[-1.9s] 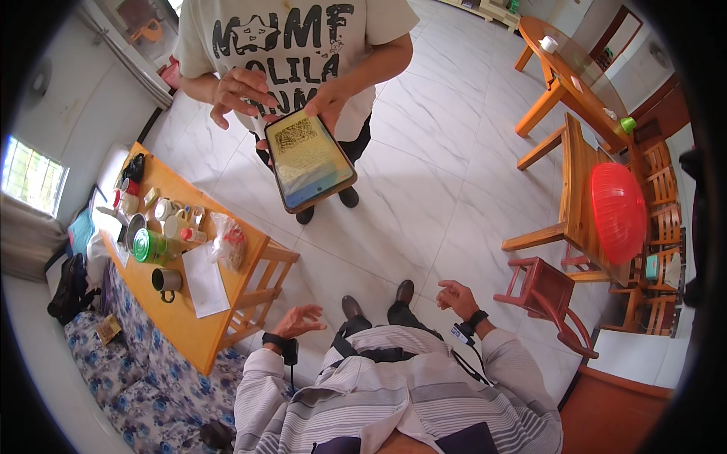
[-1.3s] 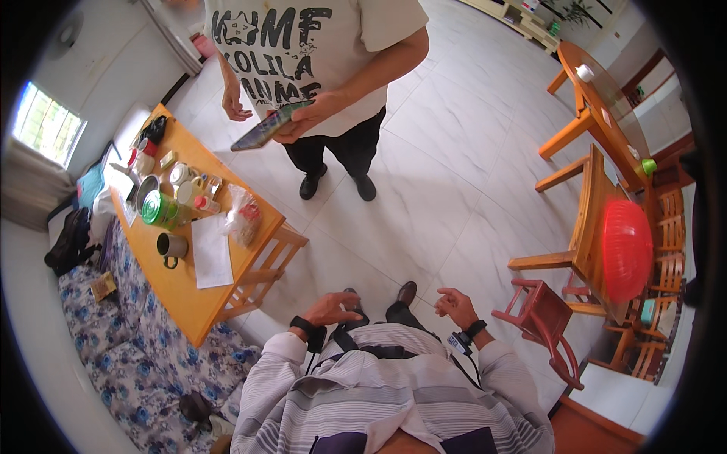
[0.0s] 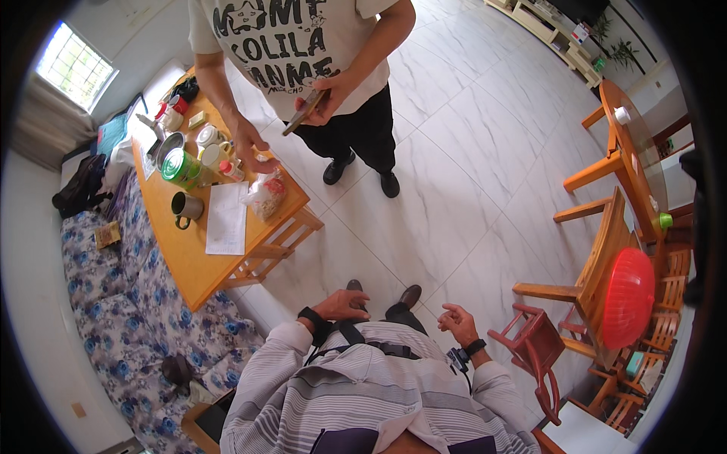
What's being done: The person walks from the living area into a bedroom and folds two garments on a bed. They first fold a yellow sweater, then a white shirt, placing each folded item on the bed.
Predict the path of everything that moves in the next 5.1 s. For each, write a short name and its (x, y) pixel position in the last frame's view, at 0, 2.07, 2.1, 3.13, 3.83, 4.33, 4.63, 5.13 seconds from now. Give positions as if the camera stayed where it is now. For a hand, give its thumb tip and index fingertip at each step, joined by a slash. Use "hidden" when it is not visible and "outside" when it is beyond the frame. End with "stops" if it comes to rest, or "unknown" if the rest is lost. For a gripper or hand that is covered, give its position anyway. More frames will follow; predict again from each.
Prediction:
left hand: (367, 317)/(367, 300) (366, 300)/(364, 284) (367, 299)/(365, 284) (372, 311)/(367, 298) (358, 330)/(361, 328) (373, 315)/(370, 309) (391, 296)/(386, 285) (388, 235)/(376, 209)
right hand: (443, 319)/(444, 307) (450, 310)/(451, 299) (451, 310)/(452, 299) (480, 304)/(478, 296) (484, 308)/(482, 299) (484, 303)/(481, 295) stops

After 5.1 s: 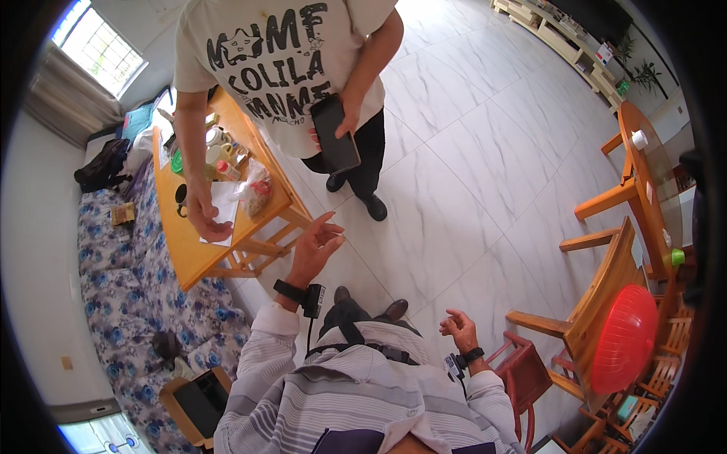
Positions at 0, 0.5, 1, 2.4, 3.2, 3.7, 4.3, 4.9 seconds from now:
left hand: (339, 241)/(332, 216) (349, 242)/(344, 217) (365, 272)/(364, 256) (403, 262)/(403, 256) (468, 213)/(465, 211) (515, 191)/(506, 188) (508, 139)/(496, 144) (518, 130)/(510, 132)
right hand: (446, 321)/(447, 312) (439, 320)/(441, 310) (445, 323)/(447, 313) (467, 324)/(467, 322) (508, 283)/(505, 285) (560, 223)/(556, 224) (564, 184)/(561, 187) (571, 156)/(567, 162)

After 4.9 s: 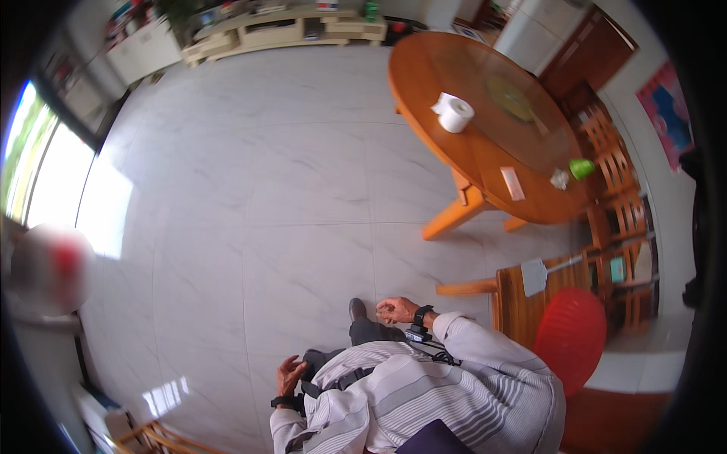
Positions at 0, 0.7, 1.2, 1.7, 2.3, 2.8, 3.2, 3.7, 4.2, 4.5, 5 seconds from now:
left hand: (304, 364)/(297, 356) (288, 304)/(287, 297) (286, 291)/(290, 284) (313, 325)/(321, 318) (379, 376)/(386, 368) (438, 415)/(444, 413) (434, 437)/(439, 432) (427, 440)/(431, 429) (419, 405)/(422, 397) (392, 386)/(395, 377) (372, 389)/(372, 378)
right hand: (377, 314)/(378, 309) (371, 307)/(375, 307) (345, 357)/(348, 359) (339, 391)/(336, 388) (365, 433)/(362, 427) (392, 453)/(390, 448) outside outside outside/(405, 450) (410, 443)/(406, 440) (412, 435)/(408, 432)

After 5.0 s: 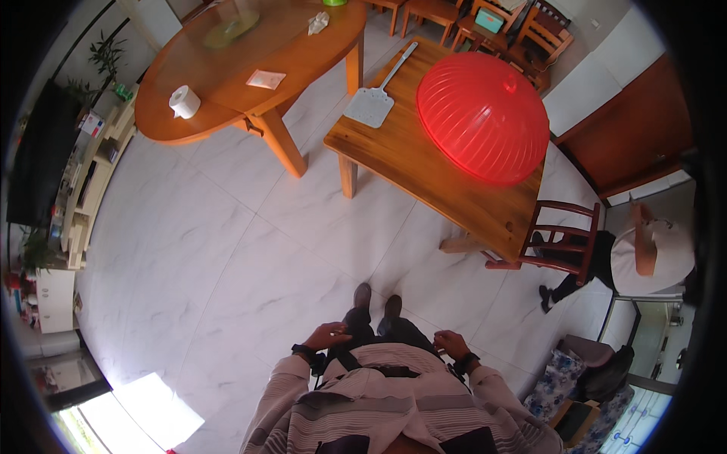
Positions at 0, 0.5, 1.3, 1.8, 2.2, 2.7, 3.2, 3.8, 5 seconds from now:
left hand: (348, 338)/(345, 327) (319, 338)/(312, 328) (236, 305)/(238, 300) (185, 246)/(186, 244) (148, 232)/(151, 231) (130, 200)/(132, 200) (113, 162)/(116, 163) (118, 124)/(123, 125) (159, 51)/(161, 54)
right hand: (436, 338)/(435, 336) (420, 318)/(419, 316) (314, 271)/(320, 274) (238, 187)/(243, 188) (174, 175)/(179, 175) (133, 149)/(137, 151) (124, 121)/(128, 124) (136, 94)/(140, 96) (185, 39)/(186, 42)

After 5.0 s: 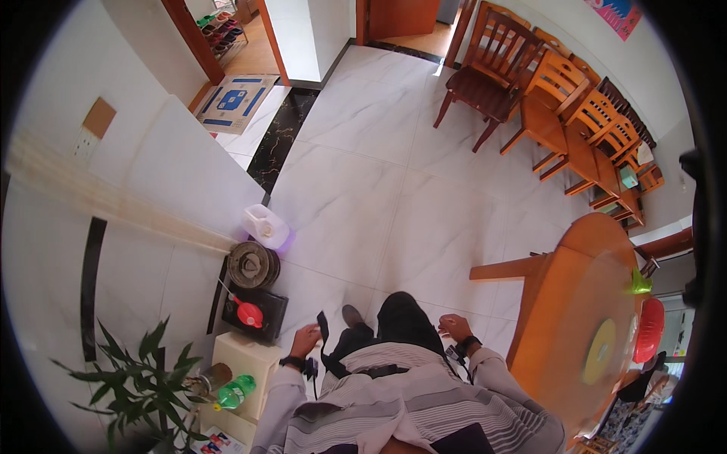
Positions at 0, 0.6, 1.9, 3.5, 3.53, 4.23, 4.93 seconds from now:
left hand: (322, 332)/(320, 327) (308, 223)/(312, 224) (276, 72)/(276, 76) (226, 44)/(224, 49) (225, 43)/(223, 48) (206, 40)/(206, 41) (188, 42)/(188, 43)
right hand: (441, 320)/(439, 322) (426, 199)/(425, 205) (268, 57)/(264, 64) (218, 39)/(215, 43) (218, 38)/(215, 42) (217, 25)/(215, 28) (226, 36)/(228, 40)

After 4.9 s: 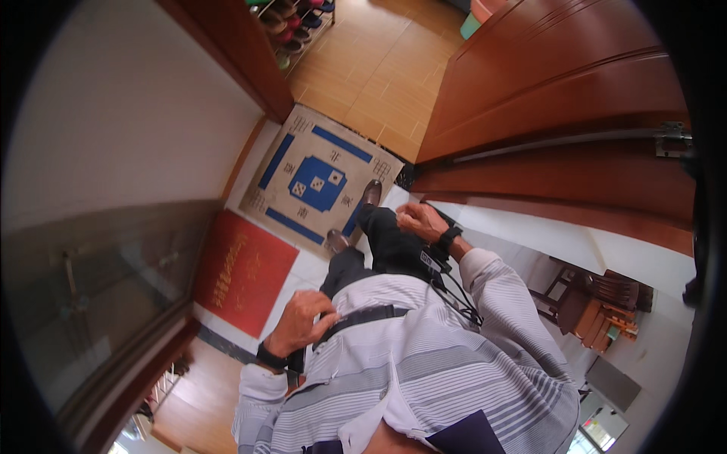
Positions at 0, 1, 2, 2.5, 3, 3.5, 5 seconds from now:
left hand: (336, 318)/(331, 315) (319, 107)/(308, 122) outside outside outside outside outside
right hand: (399, 217)/(397, 217) (416, 107)/(413, 112) (451, 20)/(450, 26) outside/(448, 1) outside outside outside

